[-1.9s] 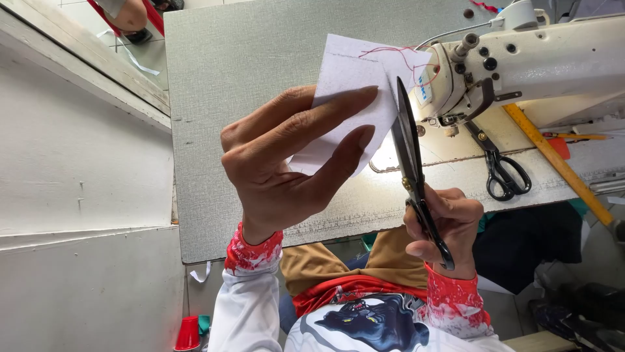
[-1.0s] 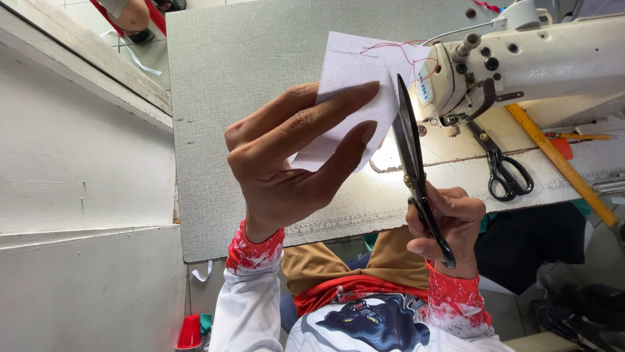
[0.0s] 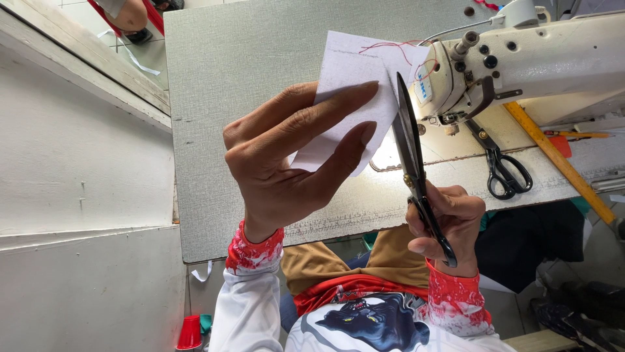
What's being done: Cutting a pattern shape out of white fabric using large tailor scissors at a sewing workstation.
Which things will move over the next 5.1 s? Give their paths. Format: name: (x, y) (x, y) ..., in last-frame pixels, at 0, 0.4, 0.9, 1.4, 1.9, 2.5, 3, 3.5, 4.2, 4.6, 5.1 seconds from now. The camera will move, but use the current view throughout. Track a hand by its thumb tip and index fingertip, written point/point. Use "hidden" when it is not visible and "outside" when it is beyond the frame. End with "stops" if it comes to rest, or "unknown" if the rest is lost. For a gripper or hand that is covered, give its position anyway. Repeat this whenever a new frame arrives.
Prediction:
white fabric piece with red thread: (360, 96) (358, 94) (357, 98) (360, 101) (364, 106) (366, 106) (365, 108) (375, 115) (376, 121) (353, 117) (335, 130)
left hand: (367, 119)/(361, 95) (368, 117)/(360, 94) (367, 119)/(361, 96) (371, 123)/(365, 100) (372, 126)/(369, 106) (376, 125)/(372, 105) (374, 126)/(373, 105) (386, 137)/(388, 116) (387, 143)/(390, 121) (352, 119)/(356, 126) (359, 117)/(352, 92)
right hand: (412, 249)/(424, 180) (410, 248)/(422, 179) (407, 247)/(423, 181) (402, 240)/(420, 181) (402, 238)/(424, 183) (403, 237)/(425, 185) (404, 238)/(425, 186) (404, 240)/(422, 183) (414, 250)/(430, 183) (402, 237)/(424, 183) (413, 257)/(422, 190)

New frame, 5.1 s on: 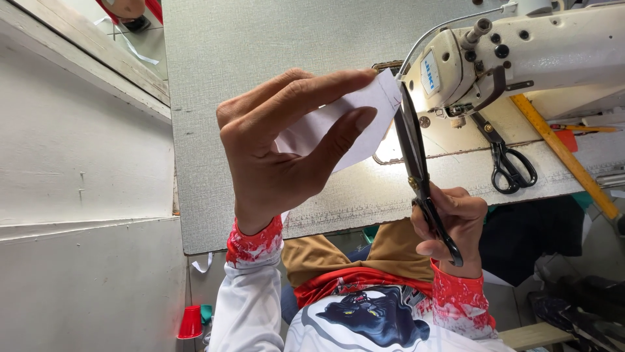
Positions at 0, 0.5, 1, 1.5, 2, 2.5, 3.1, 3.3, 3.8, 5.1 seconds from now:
left hand: (369, 105)/(363, 78) (376, 112)/(365, 92) (376, 112)/(366, 91) (377, 109)/(365, 89) (375, 107)/(364, 90) (373, 109)/(359, 91) (373, 107)/(362, 91) (375, 109)/(365, 92) stops
right hand: (418, 251)/(428, 184) (419, 256)/(429, 186) (418, 253)/(428, 186) (417, 252)/(429, 185) (415, 251)/(427, 184) (418, 249)/(432, 184) (416, 252)/(429, 185) (417, 252)/(428, 184) (415, 249)/(429, 184) (405, 234)/(424, 183)

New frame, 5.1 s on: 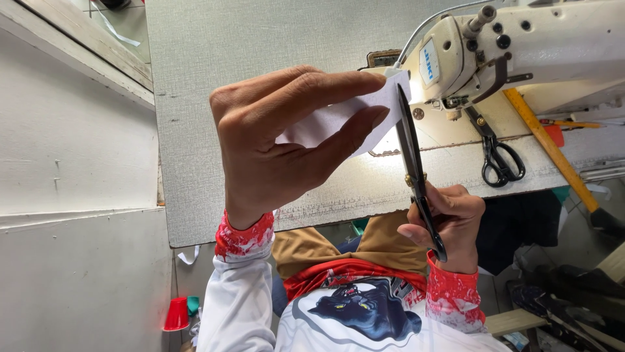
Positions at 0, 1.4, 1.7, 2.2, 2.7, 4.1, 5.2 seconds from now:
large black tailor scissors: (416, 179) (415, 181) (415, 193) (464, 201) (478, 188) (421, 241) (402, 235)
white fabric piece with red thread: (350, 113) (336, 133) (302, 107) (236, 121) (251, 138) hidden hidden
folded white fabric with pencil outline: hidden hidden (320, 151) (320, 151) (320, 151) (321, 177) (327, 175)
left hand: (385, 104)/(377, 86) (390, 125)/(382, 109) (307, 82)/(291, 56) (218, 105)/(216, 83) (262, 163)/(239, 154) (320, 185)/(333, 176) (347, 195)/(343, 185)
right hand: (399, 231)/(420, 181) (396, 230)/(422, 184) (408, 247)/(425, 201) (456, 248)/(476, 213) (466, 226)/(486, 197) (441, 288)/(435, 248) (426, 279)/(415, 242)

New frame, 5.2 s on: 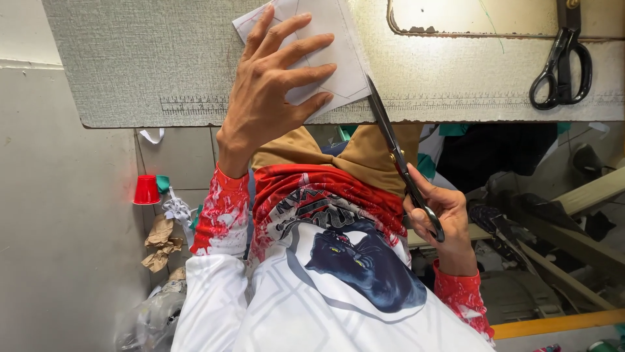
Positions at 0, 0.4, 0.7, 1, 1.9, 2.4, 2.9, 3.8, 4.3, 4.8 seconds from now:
large black tailor scissors: (398, 156) (401, 156) (397, 156) (396, 154) (397, 153) (395, 154) (396, 154) (391, 143) (385, 137) (381, 128)
right hand: (413, 215)/(411, 168) (414, 217)/(415, 169) (410, 214)/(411, 167) (409, 214)/(410, 167) (407, 212)/(410, 166) (406, 214)/(411, 167) (406, 213)/(410, 168) (402, 203)/(405, 157) (396, 198)/(400, 151) (389, 191)/(395, 144)

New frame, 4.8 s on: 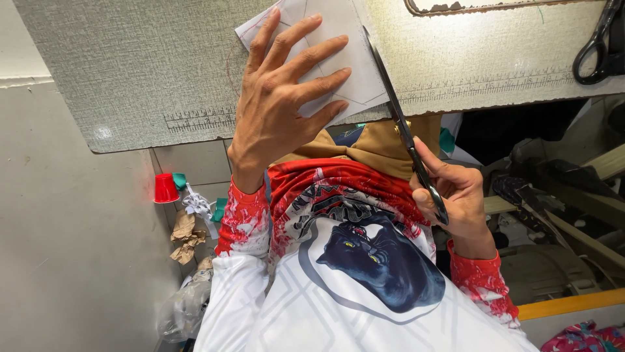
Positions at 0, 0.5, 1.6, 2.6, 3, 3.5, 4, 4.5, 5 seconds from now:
large black tailor scissors: (402, 126) (400, 118) (395, 110) (391, 93) (388, 90) (412, 84) (466, 91) (457, 137) (430, 168)
folded white fabric with pencil outline: (319, 57) (320, 57) (320, 56) (320, 52) (323, 51) (326, 62) (340, 25) (332, 55) (323, 51)
left hand: (354, 97)/(350, 76) (353, 98)/(351, 76) (351, 98)/(350, 78) (352, 103)/(350, 82) (352, 105)/(350, 86) (357, 112)/(355, 90) (348, 82)/(326, 23) (309, 83)/(324, 39) (348, 91)/(323, 52)
right hand: (416, 195)/(419, 141) (413, 187)/(416, 134) (406, 179)/(410, 126) (405, 160)/(407, 105) (399, 160)/(403, 106) (417, 149)/(426, 93) (457, 156)/(479, 104) (462, 199)/(470, 148) (470, 228)/(445, 178)

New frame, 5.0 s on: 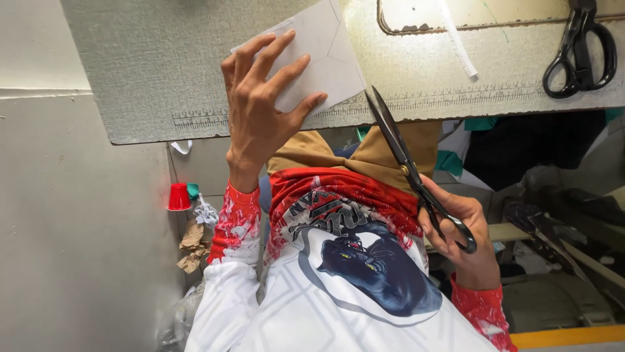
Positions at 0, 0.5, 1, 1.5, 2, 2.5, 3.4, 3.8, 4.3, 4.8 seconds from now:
large black tailor scissors: (408, 168) (392, 151) (393, 151) (393, 153) (393, 153) (390, 149) (395, 159) (397, 164) (390, 153) (393, 152)
folded white fabric with pencil outline: (307, 59) (304, 58) (306, 59) (307, 59) (310, 59) (311, 58) (309, 62) (311, 69) stops
left hand: (329, 93)/(307, 60) (330, 93)/(311, 61) (330, 93)/(312, 61) (330, 91)/(313, 62) (332, 93)/(313, 61) (333, 94)/(315, 61) (326, 97)/(316, 61) (308, 97)/(313, 65) stops
right hand: (443, 224)/(424, 179) (413, 211)/(407, 165) (408, 213)/(408, 166) (408, 214)/(409, 168) (407, 216)/(407, 169) (402, 210)/(406, 162) (411, 216)/(409, 170) (421, 219)/(413, 174) (412, 209)/(407, 164) (412, 208)/(410, 162)

